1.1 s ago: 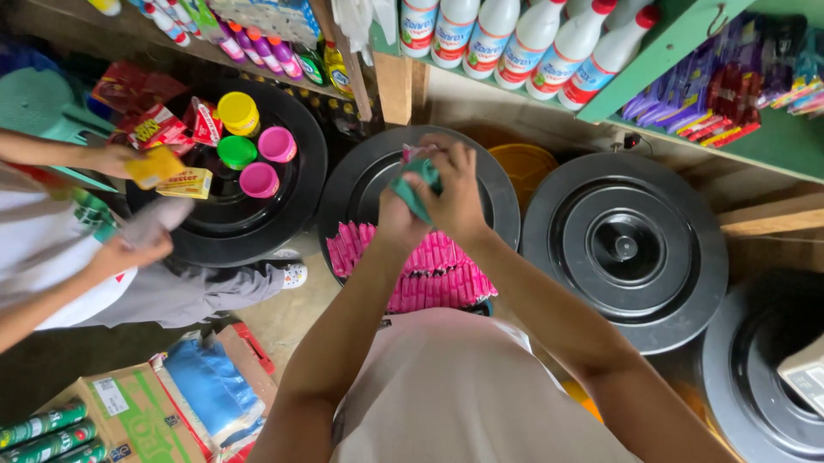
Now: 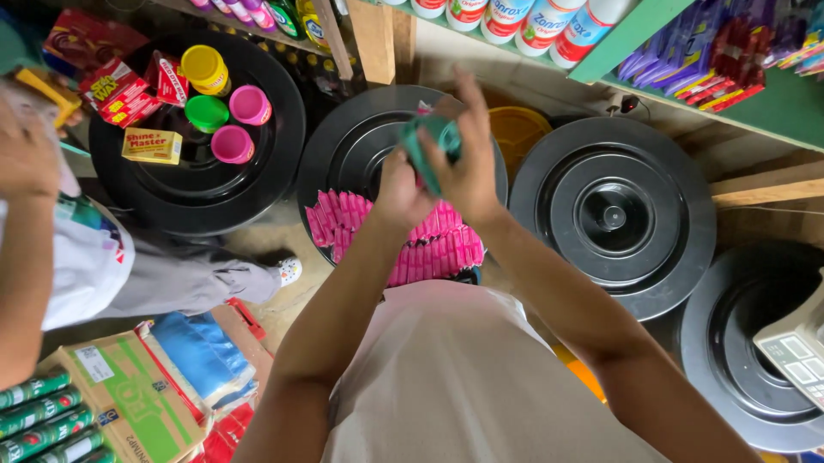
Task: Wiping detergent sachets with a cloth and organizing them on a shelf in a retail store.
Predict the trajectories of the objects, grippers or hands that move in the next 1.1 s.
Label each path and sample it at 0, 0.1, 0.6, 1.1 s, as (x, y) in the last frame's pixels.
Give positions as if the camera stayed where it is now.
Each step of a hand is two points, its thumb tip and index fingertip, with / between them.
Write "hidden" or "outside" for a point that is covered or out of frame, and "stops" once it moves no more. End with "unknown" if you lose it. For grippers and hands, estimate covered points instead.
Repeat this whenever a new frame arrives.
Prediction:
green cloth: (431, 148) (424, 163) (445, 137) (447, 160)
pink detergent sachet: (424, 129) (426, 128) (422, 167) (413, 151)
left hand: (413, 132)/(440, 123) (409, 125)/(442, 107) (406, 132)/(435, 131) (398, 126)/(440, 116)
right hand: (432, 125)/(447, 102) (412, 152)/(423, 133) (433, 123)/(449, 94) (472, 126)/(466, 100)

